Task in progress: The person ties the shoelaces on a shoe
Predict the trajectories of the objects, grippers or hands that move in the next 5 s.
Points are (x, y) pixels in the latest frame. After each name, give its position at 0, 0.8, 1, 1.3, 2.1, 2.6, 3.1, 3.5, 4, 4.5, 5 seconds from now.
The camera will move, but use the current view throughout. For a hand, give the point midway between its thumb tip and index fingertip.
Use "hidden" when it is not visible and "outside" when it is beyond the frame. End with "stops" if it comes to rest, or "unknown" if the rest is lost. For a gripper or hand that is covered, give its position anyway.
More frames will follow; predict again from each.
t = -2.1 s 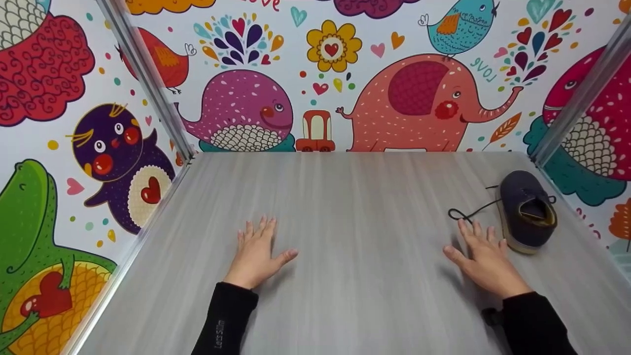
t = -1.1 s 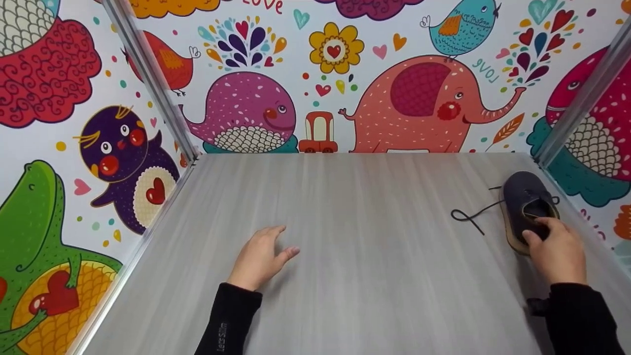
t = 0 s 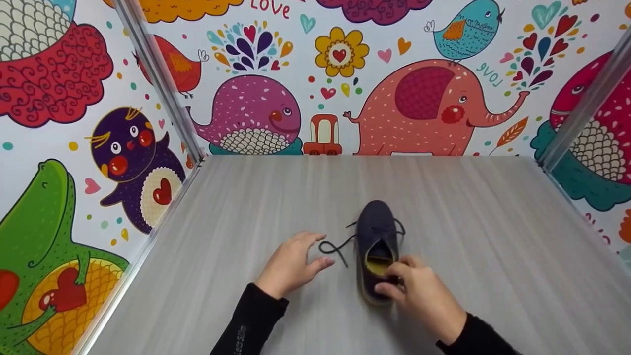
navy lace-up shoe: (377, 250) (370, 257) (371, 257) (371, 257) (371, 257) (370, 257) (378, 264) stops
left hand: (329, 251) (356, 243) (358, 243) (359, 243) (351, 236) (348, 237) (351, 243) (347, 242) (353, 228) (367, 224) (387, 219)
right hand: (380, 285) (399, 238) (400, 234) (405, 227) (403, 235) (408, 228) (432, 214) (446, 210) (446, 210) (441, 202) (434, 198)

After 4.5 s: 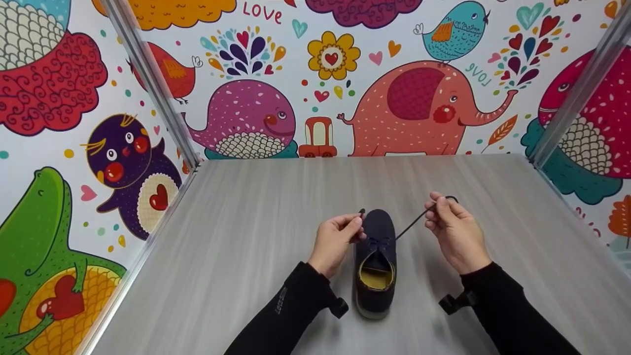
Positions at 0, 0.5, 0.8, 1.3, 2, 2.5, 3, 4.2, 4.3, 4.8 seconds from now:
left hand: (363, 223) (383, 218) (398, 225) (403, 230) (397, 230) (390, 225) stops
right hand: (434, 199) (428, 196) (424, 193) (416, 200) (428, 259) (455, 258) (439, 254) (384, 248) (385, 248) (392, 252)

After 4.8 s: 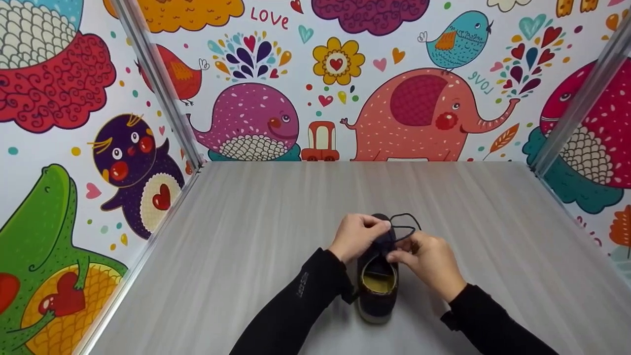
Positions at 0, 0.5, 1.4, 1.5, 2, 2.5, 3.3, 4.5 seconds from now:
left hand: (389, 230) (390, 230) (383, 233) (382, 233) (378, 235) (379, 237) (387, 234) (320, 234)
right hand: (393, 257) (393, 249) (413, 249) (421, 248) (447, 256) (418, 253) (390, 256) (420, 261)

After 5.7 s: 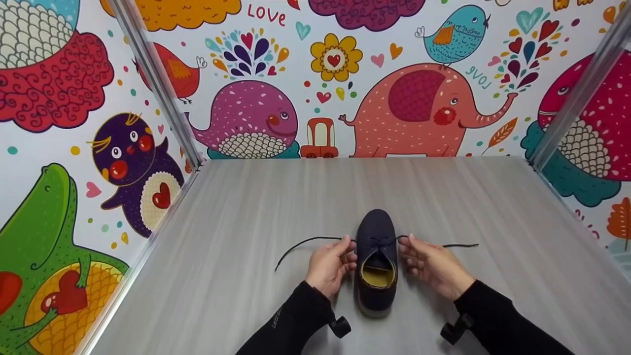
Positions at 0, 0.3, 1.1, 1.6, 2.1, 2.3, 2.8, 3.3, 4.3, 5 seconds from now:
right hand: (401, 242) (398, 241) (412, 234) (413, 251) (412, 252) (412, 251) (412, 253) (415, 257) (408, 256) (397, 203)

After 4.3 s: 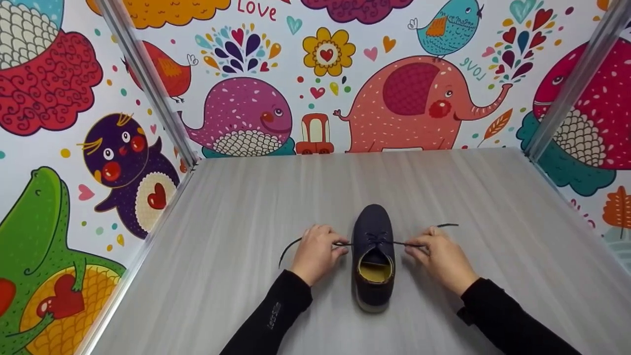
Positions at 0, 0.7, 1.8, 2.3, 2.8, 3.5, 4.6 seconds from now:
left hand: (348, 250) (347, 244) (347, 250) (346, 244) (336, 235) (347, 228) (380, 226)
right hand: (405, 251) (393, 198) (370, 210) (393, 227) (399, 229) (402, 229) (390, 237)

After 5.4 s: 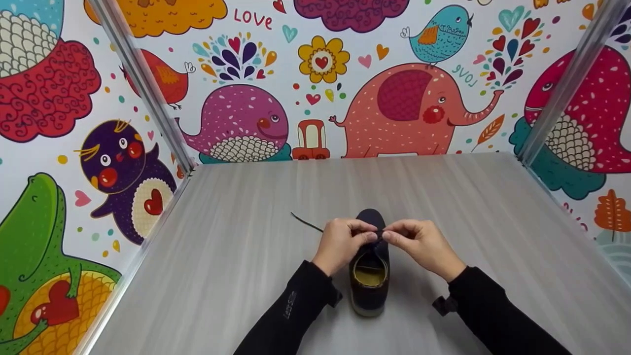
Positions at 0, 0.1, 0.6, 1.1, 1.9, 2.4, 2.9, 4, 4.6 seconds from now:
left hand: (377, 237) (377, 238) (381, 246) (378, 245) (379, 247) (378, 245) (342, 237) (335, 232) (365, 247)

